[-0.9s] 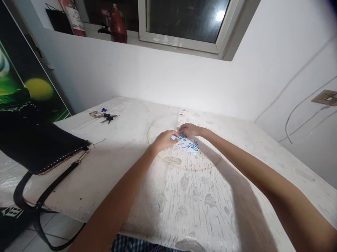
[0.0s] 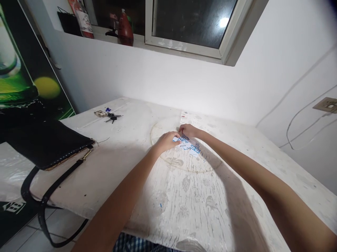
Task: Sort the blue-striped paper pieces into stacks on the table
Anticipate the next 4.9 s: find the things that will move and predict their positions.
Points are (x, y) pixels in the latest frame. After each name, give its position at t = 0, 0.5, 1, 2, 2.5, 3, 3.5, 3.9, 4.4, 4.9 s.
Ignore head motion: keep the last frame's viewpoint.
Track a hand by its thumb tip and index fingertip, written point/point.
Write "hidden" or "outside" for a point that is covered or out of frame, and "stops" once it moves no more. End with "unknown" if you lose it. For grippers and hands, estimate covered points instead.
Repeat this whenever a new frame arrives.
pile of blue-striped paper pieces: (186, 144) (187, 145) (188, 145) (184, 142) (183, 143) (180, 143) (186, 145) (183, 144) (193, 150) (193, 150)
left hand: (181, 142)/(181, 138) (180, 143)/(180, 138) (180, 142)/(180, 138) (171, 128)/(171, 127) (178, 136)/(178, 132) (172, 136)/(170, 131) (188, 148)/(185, 138) (174, 137)/(171, 130) (191, 152)/(192, 146) (192, 150)/(192, 143)
right hand: (183, 132)/(179, 133) (183, 134)/(179, 133) (182, 141)/(180, 138) (198, 123)/(192, 125) (192, 144)/(184, 142) (184, 147)/(178, 141) (191, 136)/(191, 131) (192, 156)/(185, 150) (203, 151)/(202, 143) (204, 152)/(198, 144)

